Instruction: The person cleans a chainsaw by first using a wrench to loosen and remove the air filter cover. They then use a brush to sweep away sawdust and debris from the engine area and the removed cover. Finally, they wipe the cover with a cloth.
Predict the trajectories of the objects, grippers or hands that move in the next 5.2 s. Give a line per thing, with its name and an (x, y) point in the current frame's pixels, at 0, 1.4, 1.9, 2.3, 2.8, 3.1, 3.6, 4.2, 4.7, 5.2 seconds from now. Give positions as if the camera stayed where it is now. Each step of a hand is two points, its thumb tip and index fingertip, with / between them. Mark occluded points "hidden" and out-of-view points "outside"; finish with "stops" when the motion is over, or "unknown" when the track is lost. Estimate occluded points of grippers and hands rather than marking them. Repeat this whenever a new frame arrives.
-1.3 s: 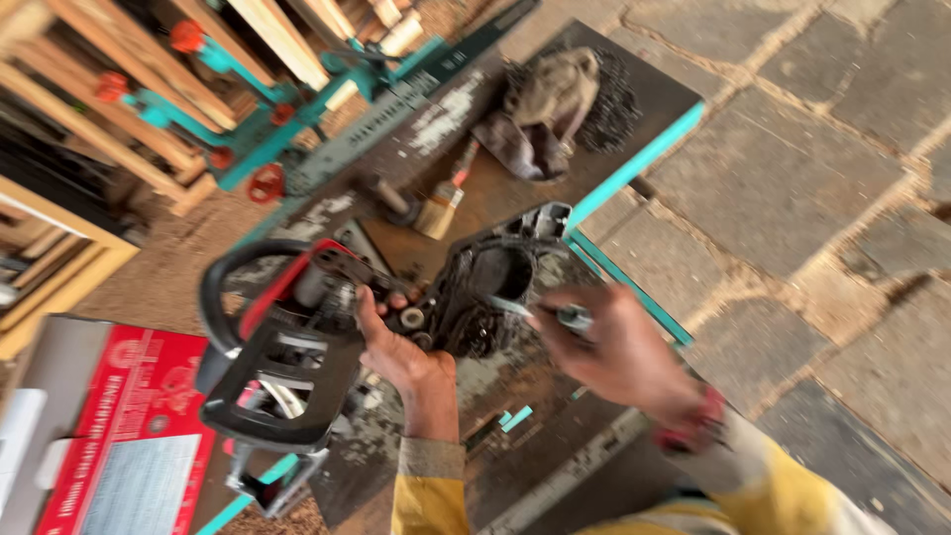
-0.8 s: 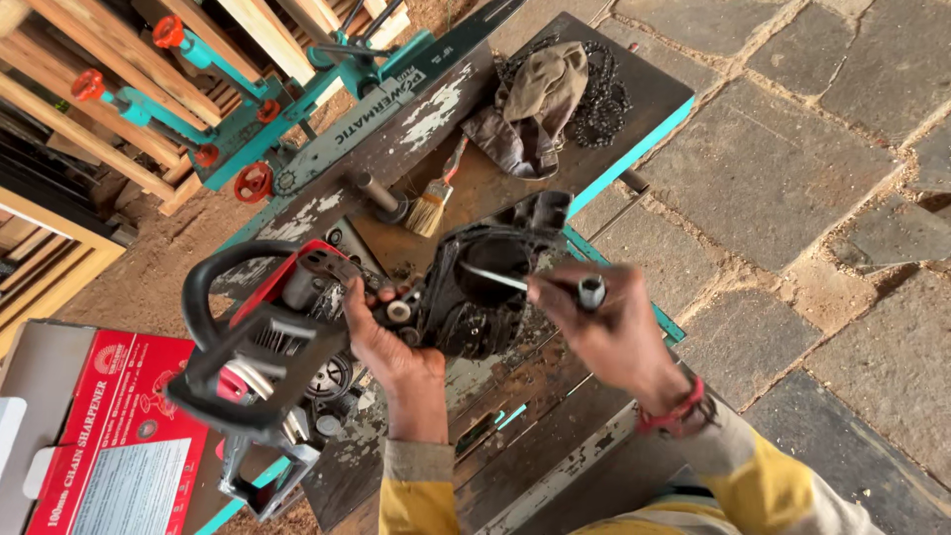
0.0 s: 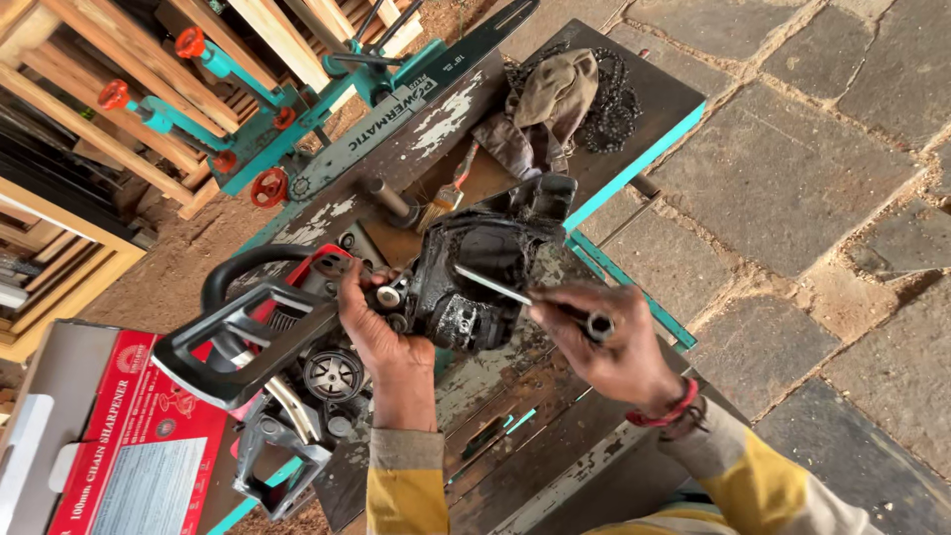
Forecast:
black chainsaw side cover with hand guard: (441, 290) (435, 280) (427, 277) (433, 280) (455, 286) (459, 288) (449, 207) (446, 296) (449, 301) (450, 307)
steel T-shaped wrench with screwdriver tip: (542, 305) (545, 255) (525, 274) (524, 275) (567, 278) (547, 296) (577, 265) (576, 302) (578, 297) (562, 322)
left hand: (353, 261)/(362, 282) (357, 284)/(364, 296) (360, 280)/(361, 292) (356, 282)/(373, 288) (360, 266)/(356, 282) (371, 244)/(387, 262) (468, 218)/(440, 206) (424, 210)/(407, 200) (421, 211)/(408, 202) (423, 227)/(397, 206)
right hand: (545, 311)/(535, 303) (538, 250)/(540, 259) (521, 274)/(522, 282) (524, 272)/(512, 274) (563, 282)/(548, 266) (556, 321)/(530, 286) (560, 280)/(550, 269) (547, 308)/(529, 301) (552, 303)/(539, 294) (543, 331)/(534, 326)

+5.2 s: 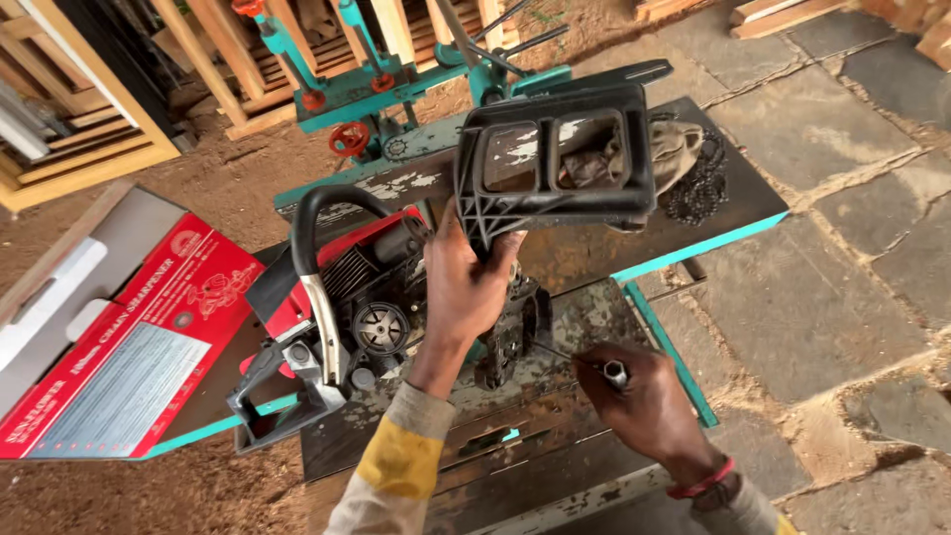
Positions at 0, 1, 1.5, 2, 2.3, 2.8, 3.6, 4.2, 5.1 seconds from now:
black chainsaw side cover with hand guard: (514, 312) (503, 301) (498, 317) (488, 315) (500, 315) (516, 310) (504, 291) (515, 300) (504, 296)
steel T-shaped wrench with screwdriver tip: (587, 364) (645, 314) (627, 358) (592, 375) (593, 389) (593, 389) (593, 389) (633, 329) (602, 360)
left hand: (517, 230)/(499, 202) (494, 205)/(482, 187) (494, 208)/(479, 192) (463, 239)/(440, 213) (473, 239)/(455, 218) (499, 231)/(477, 209) (496, 216)/(468, 184) (509, 215)/(492, 196) (499, 215)/(484, 194)
right hand: (581, 365)/(572, 358) (642, 319)/(638, 315) (629, 358)/(621, 357) (580, 415)/(585, 387) (552, 341)/(565, 345) (565, 316)/(557, 325) (606, 450)/(583, 395) (639, 332)/(625, 311) (601, 359)/(598, 360)

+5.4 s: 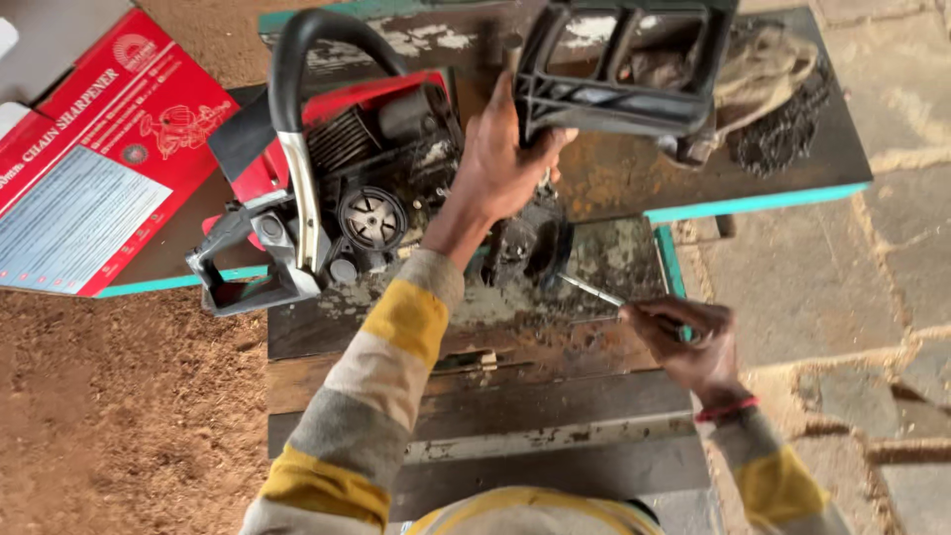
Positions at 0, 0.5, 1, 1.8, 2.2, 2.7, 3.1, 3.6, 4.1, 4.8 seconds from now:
black chainsaw side cover with hand guard: (529, 230) (532, 234) (533, 232) (549, 224) (549, 224) (557, 224) (555, 223) (563, 228) (570, 240) (588, 256)
steel T-shaped wrench with screwdriver tip: (627, 308) (638, 302) (632, 299) (632, 305) (635, 269) (624, 314) (636, 273) (636, 298) (623, 271) (597, 324)
left hand: (562, 124)/(552, 75) (573, 130)/(541, 45) (577, 133)/(553, 67) (596, 123)/(581, 91) (584, 116)/(574, 95) (597, 123)/(588, 98) (596, 123)/(587, 99) (601, 136)/(606, 97) (631, 160)/(631, 123) (624, 180)/(648, 123)
right hand: (634, 310)/(636, 304) (643, 299)/(641, 308) (637, 297)/(642, 307) (631, 306)/(629, 303) (645, 275)/(640, 267) (622, 308)/(623, 302) (641, 273)/(635, 273) (629, 290)/(624, 284) (638, 280)/(630, 278) (607, 336)/(593, 322)

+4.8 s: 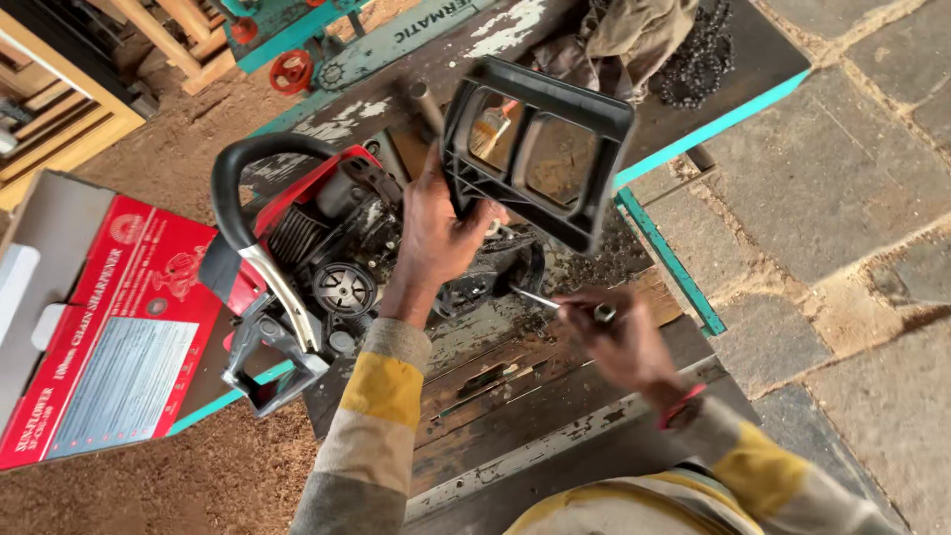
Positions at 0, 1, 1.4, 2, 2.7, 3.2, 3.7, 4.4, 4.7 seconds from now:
black chainsaw side cover with hand guard: (493, 256) (536, 271) (539, 250) (486, 232) (436, 226) (433, 233) (438, 244) (439, 247) (450, 255)
steel T-shaped wrench with screwdriver tip: (565, 308) (701, 300) (697, 282) (690, 275) (589, 295) (571, 277) (513, 303) (539, 288) (561, 288)
left hand: (493, 185)/(483, 136) (599, 332)/(634, 338) (576, 322)/(601, 333) (460, 176)/(432, 140) (357, 141)/(374, 125) (356, 168)/(389, 184) (390, 187)/(384, 172) (378, 196)/(385, 179) (412, 217)/(410, 193)
right hand: (572, 314)/(559, 307) (702, 300)/(696, 289) (696, 281)/(688, 268) (683, 270)/(673, 248) (595, 299)/(588, 279) (575, 284)/(566, 291) (518, 314)/(509, 321) (532, 291)/(526, 302) (565, 297)/(555, 296)

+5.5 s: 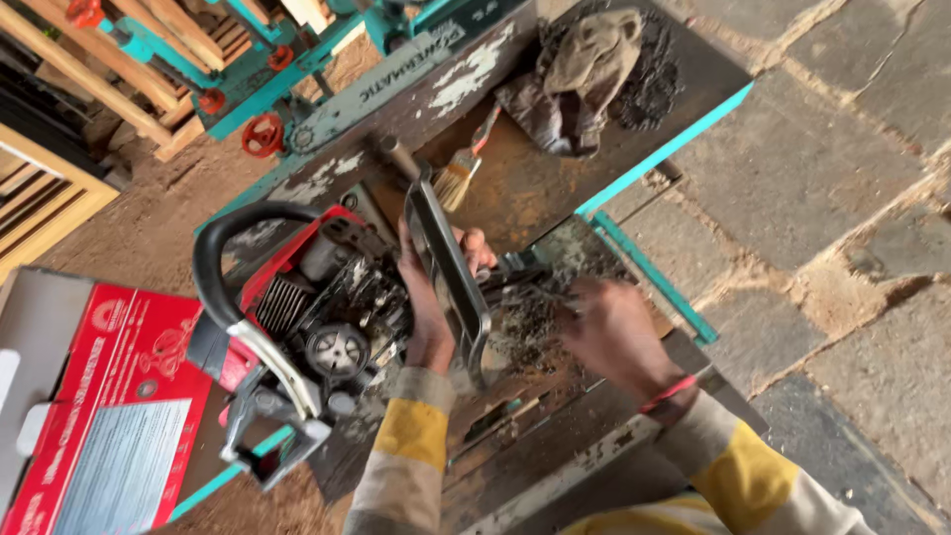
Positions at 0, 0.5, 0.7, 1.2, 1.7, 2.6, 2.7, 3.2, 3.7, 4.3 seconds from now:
black chainsaw side cover with hand guard: (478, 290) (477, 289) (481, 291) (486, 293) (489, 292) (590, 182) (605, 181) (622, 170) (627, 155) (638, 153)
steel T-shaped wrench with screwdriver tip: (557, 297) (540, 294) (552, 291) (547, 285) (555, 298) (590, 292) (597, 289) (611, 283) (605, 293) (599, 271)
left hand: (409, 219)/(454, 237) (435, 227)/(452, 233) (433, 225)/(455, 235) (478, 235)/(455, 233) (487, 240)/(463, 237) (577, 164)/(541, 133) (586, 174)/(546, 112) (602, 168)/(573, 113) (607, 162)/(554, 92) (624, 162)/(581, 110)
right hand: (564, 310)/(563, 304) (546, 300)/(535, 305) (568, 289)/(572, 299) (541, 296)/(537, 282) (564, 306)/(555, 285) (595, 293)/(590, 298) (596, 288)/(596, 292) (624, 276)/(613, 284) (607, 294)/(602, 297) (600, 266)/(598, 281)

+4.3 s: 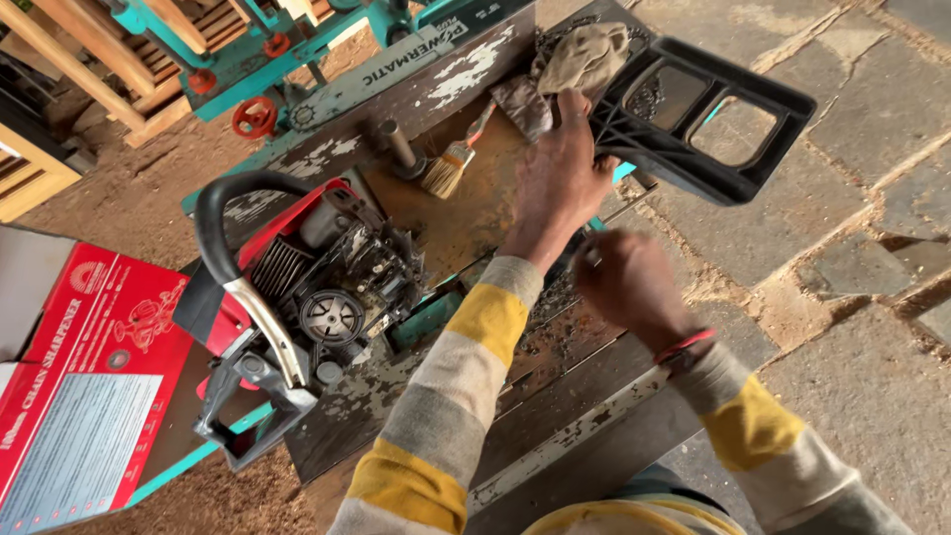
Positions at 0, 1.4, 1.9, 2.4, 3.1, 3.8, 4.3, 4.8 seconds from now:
black chainsaw side cover with hand guard: (627, 146) (542, 217) (469, 236) (437, 226) (448, 217) (445, 219) (452, 233) (471, 228)
steel T-shaped wrench with screwdriver tip: (587, 257) (578, 290) (654, 290) (646, 304) (641, 298) (624, 300) (654, 260) (649, 267)
left hand: (614, 154)/(578, 104) (551, 151)/(527, 110) (451, 136)/(427, 126) (379, 149)/(382, 175) (391, 160)/(392, 183) (383, 162)/(392, 182) (389, 123)/(363, 134) (406, 122)/(384, 111)
right hand: (588, 252)/(586, 267) (586, 294)/(575, 296) (655, 298)/(651, 296) (649, 313)/(643, 302) (652, 310)/(641, 302) (637, 313)/(628, 308) (664, 263)/(651, 262) (670, 265)/(641, 268)

